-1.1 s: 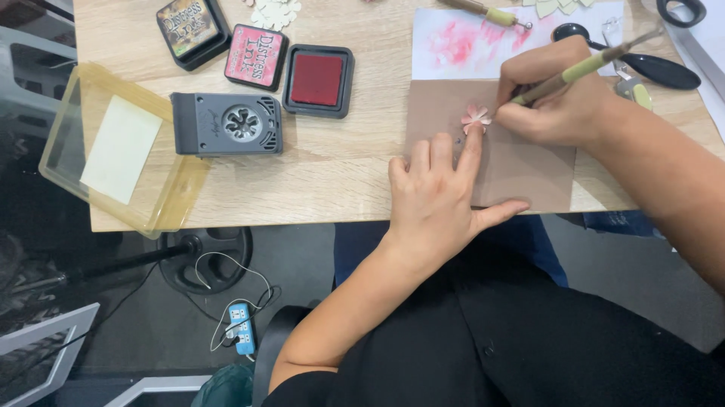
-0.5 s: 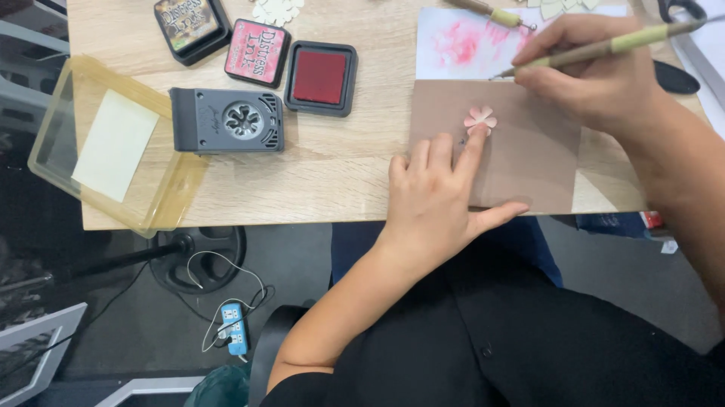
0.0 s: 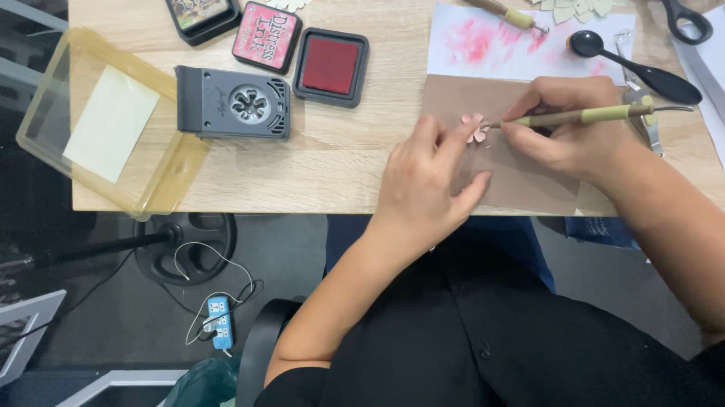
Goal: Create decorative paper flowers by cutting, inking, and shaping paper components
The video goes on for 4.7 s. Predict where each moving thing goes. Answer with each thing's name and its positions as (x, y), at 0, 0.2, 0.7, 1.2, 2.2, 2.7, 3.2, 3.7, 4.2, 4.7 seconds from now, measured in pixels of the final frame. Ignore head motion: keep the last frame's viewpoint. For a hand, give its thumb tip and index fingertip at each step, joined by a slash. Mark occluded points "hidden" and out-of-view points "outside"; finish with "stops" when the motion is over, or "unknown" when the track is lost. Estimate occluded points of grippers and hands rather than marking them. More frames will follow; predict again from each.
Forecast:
brown and green loop-tipped shaping tool: (587, 115) (579, 124) (580, 125) (591, 118) (570, 128) (562, 134) (596, 100) (588, 106) (584, 112) (553, 27)
left hand: (485, 174)/(475, 124) (479, 168)/(472, 120) (481, 166)/(472, 123) (480, 167)/(471, 125) (478, 168)/(464, 123) (475, 169)/(455, 127) (475, 168)/(469, 120) (475, 164)/(469, 126) (474, 165)/(469, 125) (478, 168)/(482, 129)
right hand: (507, 124)/(507, 122) (500, 128)/(503, 127) (503, 127)/(510, 131) (509, 123)/(518, 128) (491, 123)/(506, 135) (487, 128)/(502, 138) (508, 111)/(522, 116) (507, 111)/(513, 117) (502, 117)/(511, 125) (527, 78)/(523, 66)

